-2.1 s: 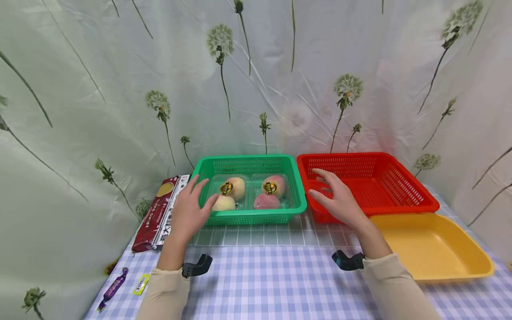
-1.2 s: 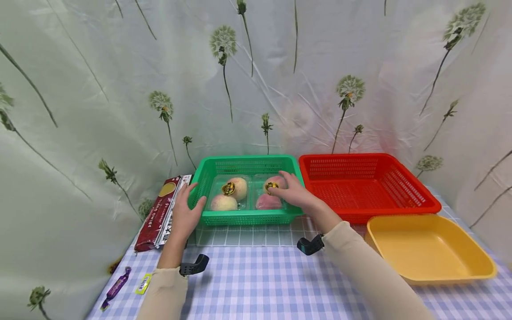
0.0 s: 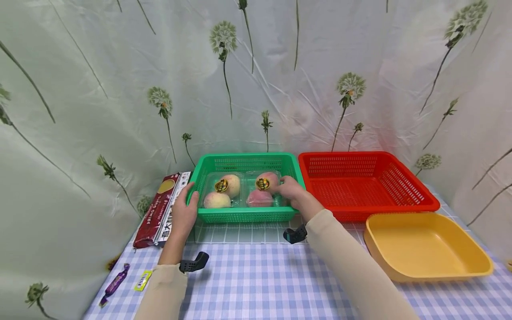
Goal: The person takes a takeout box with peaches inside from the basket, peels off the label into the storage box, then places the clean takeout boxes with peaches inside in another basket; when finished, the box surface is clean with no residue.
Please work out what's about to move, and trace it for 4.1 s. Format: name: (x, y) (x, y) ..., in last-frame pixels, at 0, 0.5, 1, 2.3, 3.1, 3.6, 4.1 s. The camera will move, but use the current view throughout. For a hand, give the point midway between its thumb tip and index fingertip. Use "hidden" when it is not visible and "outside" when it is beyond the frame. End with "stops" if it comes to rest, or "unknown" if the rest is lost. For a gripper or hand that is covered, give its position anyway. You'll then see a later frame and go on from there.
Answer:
clear box of pink peaches: (263, 189) (263, 187) (262, 184) (274, 179) (276, 203) (274, 230) (283, 252)
black and gold oval label: (262, 184) (259, 181) (254, 179) (274, 169) (279, 193) (278, 222) (285, 247)
right hand: (273, 185) (271, 178) (264, 176) (294, 172) (298, 188) (291, 208) (293, 225)

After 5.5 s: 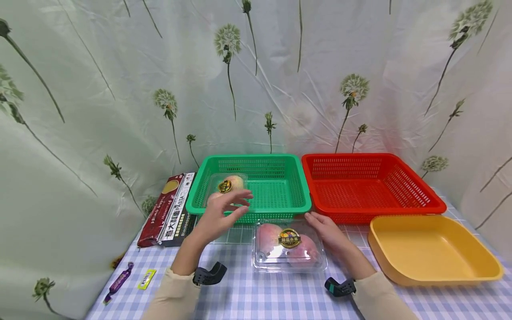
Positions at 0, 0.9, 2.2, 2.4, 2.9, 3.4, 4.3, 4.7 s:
black and gold oval label: (290, 238) (292, 242) (291, 238) (291, 240) (292, 240) (293, 242) (354, 213) (386, 224)
left hand: (247, 202) (272, 238) (270, 230) stops
right hand: (301, 217) (301, 225) (288, 237) (287, 239) (290, 233) (292, 233) (355, 208) (386, 220)

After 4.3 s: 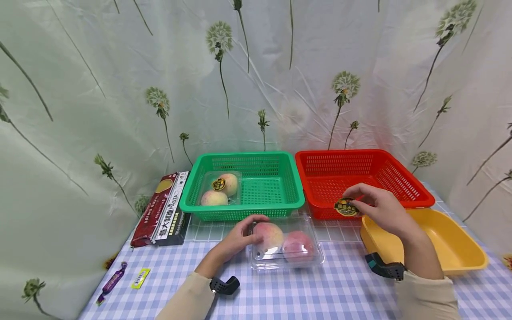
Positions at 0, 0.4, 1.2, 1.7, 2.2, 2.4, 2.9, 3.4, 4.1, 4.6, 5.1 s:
clear box of pink peaches: (285, 244) (285, 243) (285, 243) (285, 244) (287, 244) (288, 247) (288, 252) (288, 257) (312, 230) (328, 184) (338, 174)
black and gold oval label: (346, 208) (378, 218) (382, 233) stops
left hand: (264, 229) (264, 229) (264, 229) (265, 229) (267, 224) (265, 221) (267, 230) (270, 236) (287, 209) (305, 168) (323, 162)
right hand: (347, 203) (377, 215) (383, 232) (383, 225) (399, 216) (409, 206) (416, 193) (412, 196) (408, 199) stops

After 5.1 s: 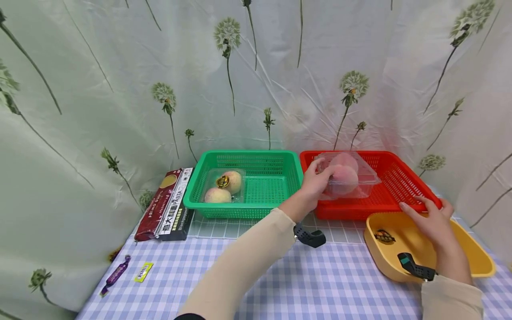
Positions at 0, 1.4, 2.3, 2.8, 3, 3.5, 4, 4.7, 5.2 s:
clear box of pink peaches: (344, 175) (353, 188) (369, 188) stops
left hand: (329, 163) (343, 195) (351, 192) (329, 198) (312, 199) (261, 193) (222, 182) (194, 183) (194, 187)
right hand: (414, 202) (413, 203) (415, 201) (413, 201) (410, 198) (370, 183) (320, 178) (269, 181) (244, 187)

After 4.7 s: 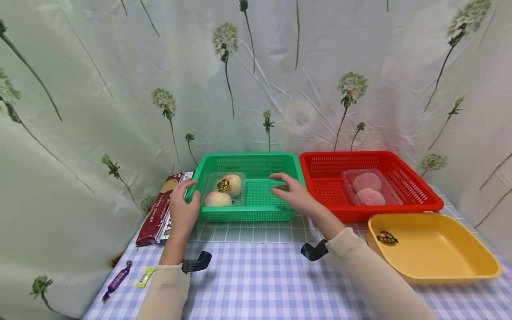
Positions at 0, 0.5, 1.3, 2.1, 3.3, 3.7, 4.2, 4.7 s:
clear box of yellow-pink peaches: (224, 190) (224, 190) (224, 190) (233, 190) (242, 189) (244, 181) (249, 185) (264, 204)
black and gold oval label: (223, 185) (223, 185) (223, 185) (230, 183) (242, 177) (246, 165) (253, 169) (267, 188)
right hand: (268, 184) (244, 190) (234, 189) (239, 186) (251, 178) (258, 168) (268, 172) (284, 185)

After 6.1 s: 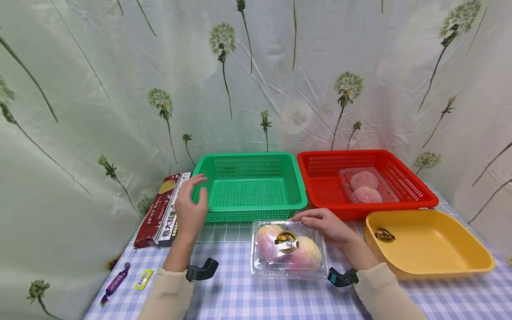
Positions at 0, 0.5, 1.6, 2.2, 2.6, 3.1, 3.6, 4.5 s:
left hand: (202, 184) (250, 213) (271, 241) stops
right hand: (296, 223) (295, 223) (292, 232) (285, 237) (284, 236) (284, 243) (284, 241) (283, 233)

